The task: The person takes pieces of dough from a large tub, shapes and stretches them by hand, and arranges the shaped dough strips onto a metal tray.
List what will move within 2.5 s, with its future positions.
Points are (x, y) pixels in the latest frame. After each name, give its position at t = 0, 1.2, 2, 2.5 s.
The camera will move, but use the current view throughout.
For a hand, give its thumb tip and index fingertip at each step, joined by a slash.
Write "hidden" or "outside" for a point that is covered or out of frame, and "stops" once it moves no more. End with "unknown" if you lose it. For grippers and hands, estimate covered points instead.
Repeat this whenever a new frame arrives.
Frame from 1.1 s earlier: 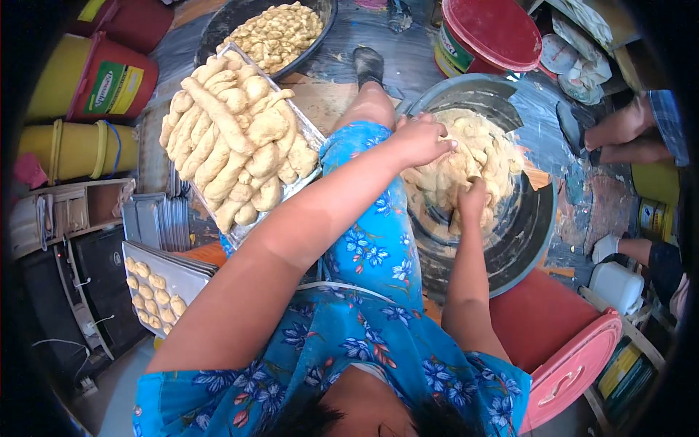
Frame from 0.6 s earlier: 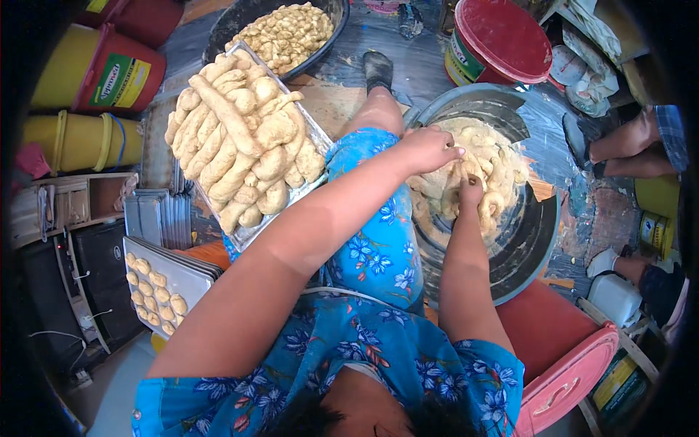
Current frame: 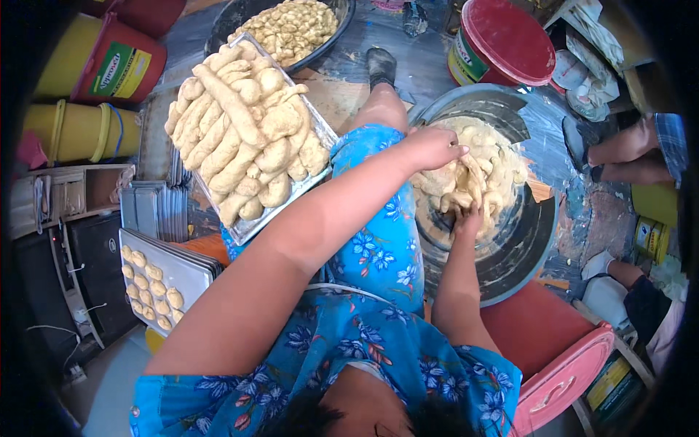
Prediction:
bunch of crumb-coated dough strips: (467, 181) (465, 187) (461, 194) (470, 192)
right hand: (473, 197)/(476, 194) (462, 200)/(462, 196) (500, 172)/(488, 155) (395, 176)/(410, 160)

